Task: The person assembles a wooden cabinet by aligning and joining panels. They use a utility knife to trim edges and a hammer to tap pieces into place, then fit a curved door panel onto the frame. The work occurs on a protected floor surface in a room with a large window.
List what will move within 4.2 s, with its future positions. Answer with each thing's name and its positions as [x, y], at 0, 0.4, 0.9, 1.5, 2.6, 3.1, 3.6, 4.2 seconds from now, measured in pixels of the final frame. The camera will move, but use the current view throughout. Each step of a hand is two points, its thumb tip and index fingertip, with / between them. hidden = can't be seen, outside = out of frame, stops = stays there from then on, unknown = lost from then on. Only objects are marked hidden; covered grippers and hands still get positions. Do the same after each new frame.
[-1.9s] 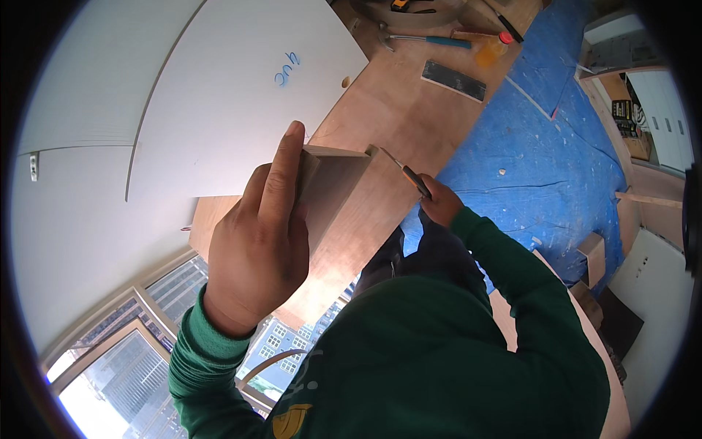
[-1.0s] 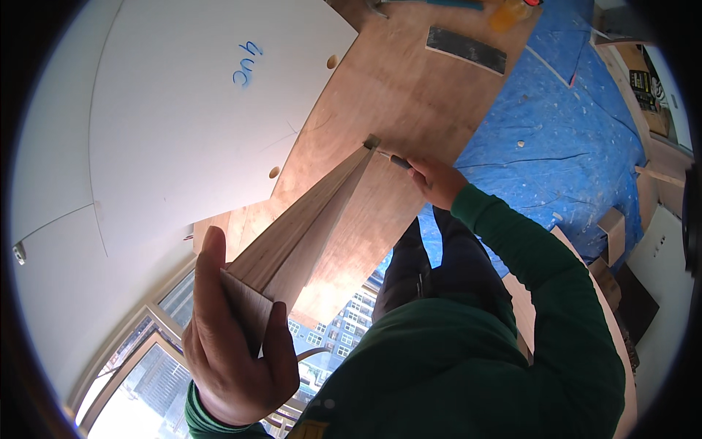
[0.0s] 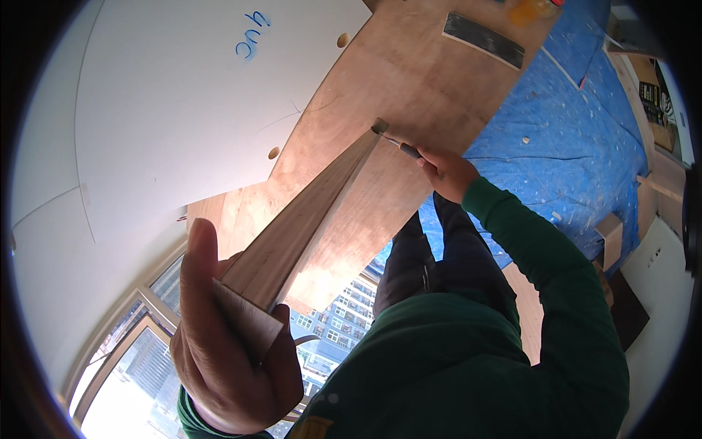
left hand: [258, 326]/[198, 235] [250, 324]/[189, 228] [255, 314]/[187, 223] [247, 318]/[181, 232] [261, 318]/[180, 229] [257, 320]/[188, 232] unknown
right hand: [423, 163]/[416, 147] [427, 165]/[422, 150] [434, 171]/[429, 153] [425, 165]/[420, 147] [423, 166]/[417, 149] [433, 171]/[427, 156] [421, 162]/[416, 147] [432, 177]/[428, 160]

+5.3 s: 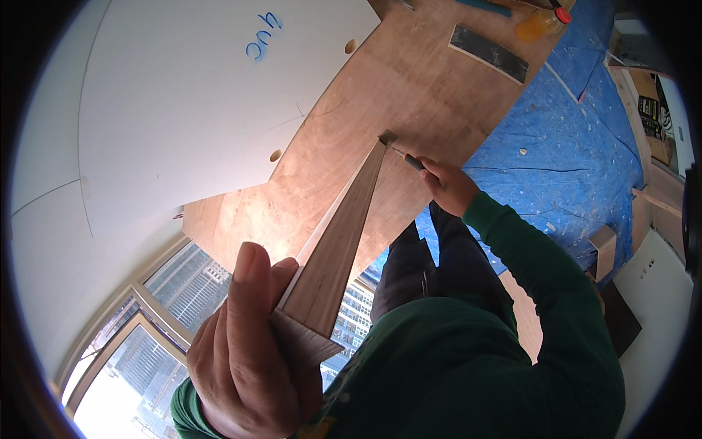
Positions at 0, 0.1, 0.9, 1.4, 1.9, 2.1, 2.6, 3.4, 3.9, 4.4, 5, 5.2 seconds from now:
brown wood-grain panel: [336, 244] [336, 242] [319, 232] [323, 233] [331, 241] [328, 253] [309, 275] [343, 343] [313, 375] [346, 383] [338, 355] [339, 344]
black and orange utility knife: [414, 162] [413, 162] [428, 174] [428, 115] [438, 104] stops
left hand: [278, 330]/[231, 249] [279, 336]/[230, 247] [256, 334]/[213, 239] [259, 332]/[199, 242] [288, 331]/[228, 238] [353, 360]/[230, 222] [325, 317]/[266, 274] [345, 322]/[291, 279] [377, 323]/[321, 289] [375, 355]/[370, 317] [318, 296]/[290, 233] [294, 322]/[255, 268]
right hand: [424, 174]/[419, 160] [423, 174]/[418, 161] [434, 186]/[430, 175] [436, 131]/[440, 111] [396, 148]/[386, 129] [395, 148]/[389, 136] [500, 211]/[503, 206] [428, 205]/[405, 189] [343, 237]/[376, 213] [466, 202]/[480, 194] [488, 221]/[492, 217] [489, 212]/[493, 208]

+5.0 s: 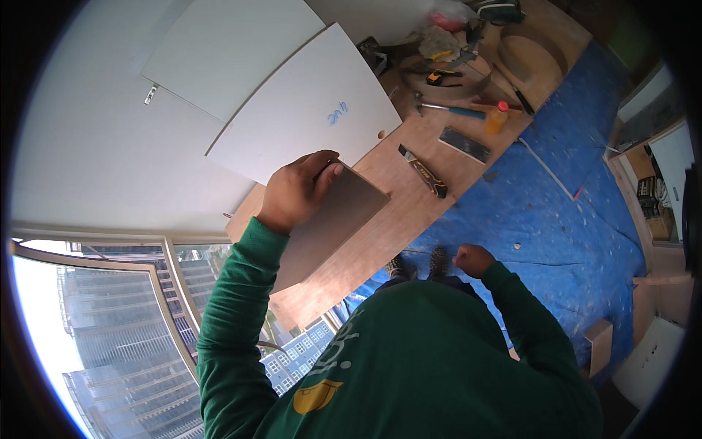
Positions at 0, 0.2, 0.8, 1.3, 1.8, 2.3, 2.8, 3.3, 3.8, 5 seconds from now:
brown wood-grain panel: [327, 225] [329, 221] [302, 216] [295, 212] [287, 211] [287, 208] [294, 214] [320, 208] [320, 198] [289, 239]
claw hammer with blue grip: [450, 109] [450, 109] [450, 109] [450, 109] [450, 109] [450, 109] [450, 109] [450, 109] [448, 109] [350, 177]
left hand: [336, 166]/[334, 156] [322, 181]/[316, 167] [251, 179]/[260, 187] [232, 167]/[245, 182] [234, 179]/[239, 180] [236, 184]/[239, 187] [229, 192]/[238, 209] [271, 213]/[263, 199] [284, 217]/[266, 204] [282, 258]/[265, 233]
right hand: [454, 262]/[460, 261] [456, 255]/[461, 255] [474, 304]/[479, 306] [467, 352]/[469, 359] [460, 366]/[462, 376] [454, 367]/[455, 378] [461, 351]/[460, 363] [464, 176]/[465, 166] [458, 125]/[459, 108] [371, 182]/[381, 208]

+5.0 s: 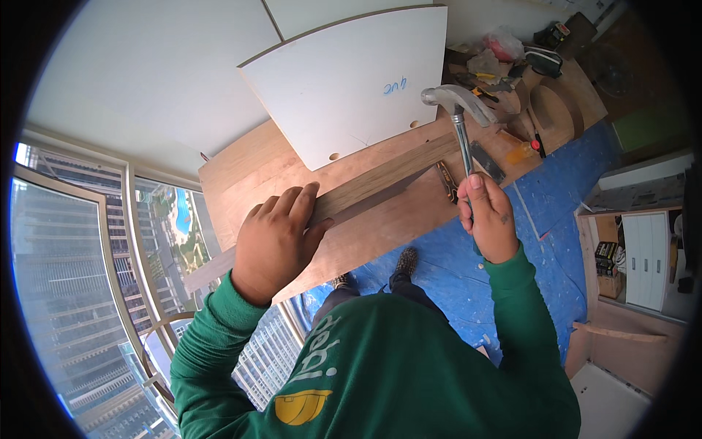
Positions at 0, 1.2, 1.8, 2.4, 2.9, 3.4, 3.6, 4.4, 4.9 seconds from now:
brown wood-grain panel: [346, 203] [287, 224] [285, 222] [251, 240] [257, 230] [265, 224] [266, 224] [267, 222] [278, 220]
claw hammer with blue grip: [466, 159] [421, 163] [460, 152] [354, 191] [276, 229] [186, 279] [183, 290] [249, 243] [245, 255]
left hand: [325, 225]/[312, 187] [273, 250]/[253, 235] [270, 252]/[252, 232] [240, 271]/[229, 239] [235, 267]/[227, 237] [239, 263]/[236, 235] [241, 261]/[237, 233] [238, 262]/[233, 237] [235, 261]/[235, 241]
right hand: [472, 172]/[463, 199] [435, 177]/[440, 211] [465, 164]/[466, 196] [365, 207]/[382, 237] [287, 246]/[309, 271] [207, 295]/[226, 303] [204, 302]/[224, 310] [263, 264]/[285, 279] [267, 266]/[289, 279]

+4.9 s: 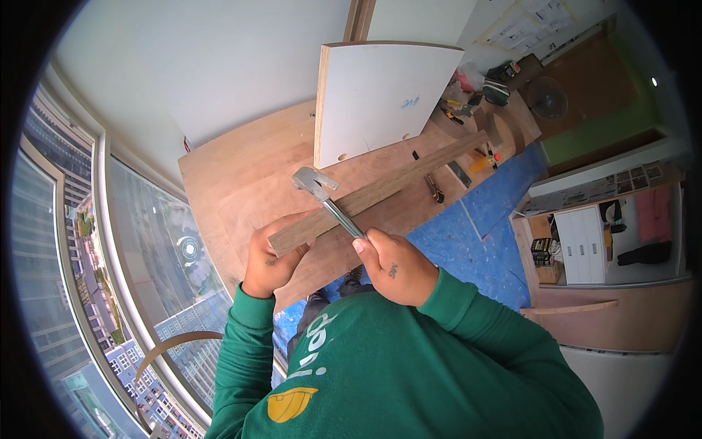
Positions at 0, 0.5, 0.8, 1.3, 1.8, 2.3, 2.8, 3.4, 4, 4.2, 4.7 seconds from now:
brown wood-grain panel: [378, 192] [377, 195] [371, 192] [347, 198] [333, 194] [371, 137] [384, 176] [404, 158] [396, 149] [382, 135] [360, 148]
claw hammer with blue grip: [349, 225] [507, 171] [472, 194] [431, 173] [438, 174] stops
left hand: [311, 241]/[312, 218] [308, 239]/[300, 219] [289, 240]/[267, 225] [265, 248]/[241, 245] [268, 240]/[246, 235] [227, 206]/[200, 221] [99, 241]/[119, 274] [133, 250]/[123, 284] [167, 259]/[152, 278] [207, 292]/[203, 295] [283, 289]/[274, 266]
right hand: [370, 235]/[381, 249] [503, 173]/[496, 188] [469, 201]/[469, 208] [431, 179]/[434, 178] [412, 184]/[407, 165] [450, 108]/[435, 88] [475, 39]/[444, 24] [486, 58]/[458, 44] [481, 71]/[453, 50] [481, 85]/[452, 58] [501, 97]/[488, 73]

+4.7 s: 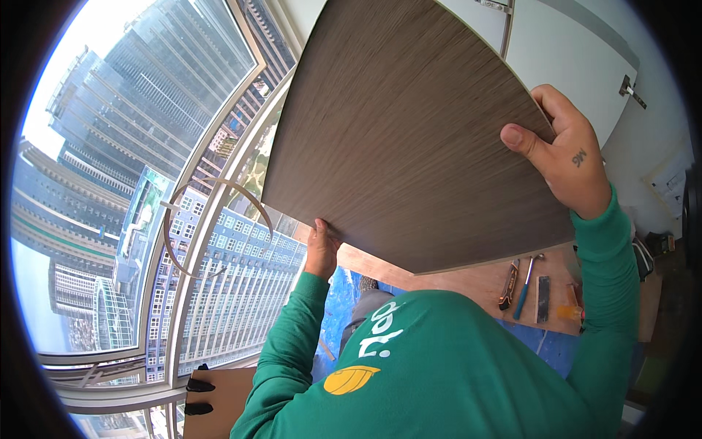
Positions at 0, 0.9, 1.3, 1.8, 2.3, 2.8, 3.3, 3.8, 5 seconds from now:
brown wood-grain panel: [406, 154] [406, 171] [457, 213] [499, 193] [476, 132] [431, 145] [433, 216] [438, 221] [466, 229]
left hand: [314, 219]/[330, 212] [121, 417]/outside [413, 150]/[400, 20] [440, 120]/[412, 64] [312, 60]/[274, 45] [293, 140]/[285, 141] [364, 224]/[364, 218] [372, 223]/[367, 204] [406, 189]/[405, 164]
right hand: [498, 132]/[516, 117] [477, 146]/[512, 109] [469, 157]/[494, 117] unknown

